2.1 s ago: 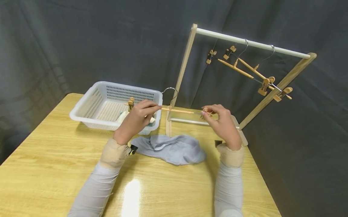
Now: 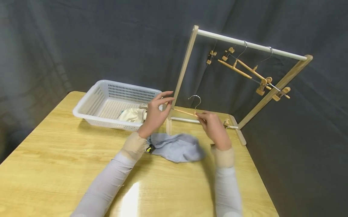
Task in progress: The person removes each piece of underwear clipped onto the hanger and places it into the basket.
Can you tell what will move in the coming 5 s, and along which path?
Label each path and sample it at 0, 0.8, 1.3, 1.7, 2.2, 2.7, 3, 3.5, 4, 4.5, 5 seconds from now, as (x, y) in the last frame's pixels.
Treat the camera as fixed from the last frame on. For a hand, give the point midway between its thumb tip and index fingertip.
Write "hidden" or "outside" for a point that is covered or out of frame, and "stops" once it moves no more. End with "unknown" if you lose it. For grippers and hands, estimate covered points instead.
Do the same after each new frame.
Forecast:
wooden clip hanger: (194, 115) (233, 128) (261, 123) (279, 105) (293, 79) (291, 78) (289, 81) (289, 81) (291, 83) (285, 81) (285, 81)
left hand: (175, 100) (178, 89) (181, 89) (181, 89) (182, 90) (182, 91) (182, 91) (182, 92) (177, 88) (140, 89) (86, 93)
right hand: (198, 118) (239, 132) (266, 126) (286, 107) (300, 82) (300, 82) (299, 86) (299, 87) (302, 80) (292, 109) (197, 137)

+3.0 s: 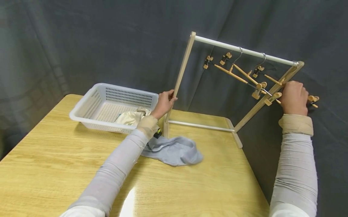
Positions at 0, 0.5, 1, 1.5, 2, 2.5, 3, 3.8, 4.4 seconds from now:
light blue underwear: (173, 151) (173, 151) (173, 151) (173, 151) (173, 151) (162, 151) (154, 153) (164, 136) (148, 94)
left hand: (179, 94) (180, 96) (175, 91) (138, 92) (84, 96) (76, 104) (73, 106) stops
right hand: (291, 90) (292, 91) (295, 85) (285, 112) (195, 140) (170, 149) (167, 152) (171, 128) (161, 86)

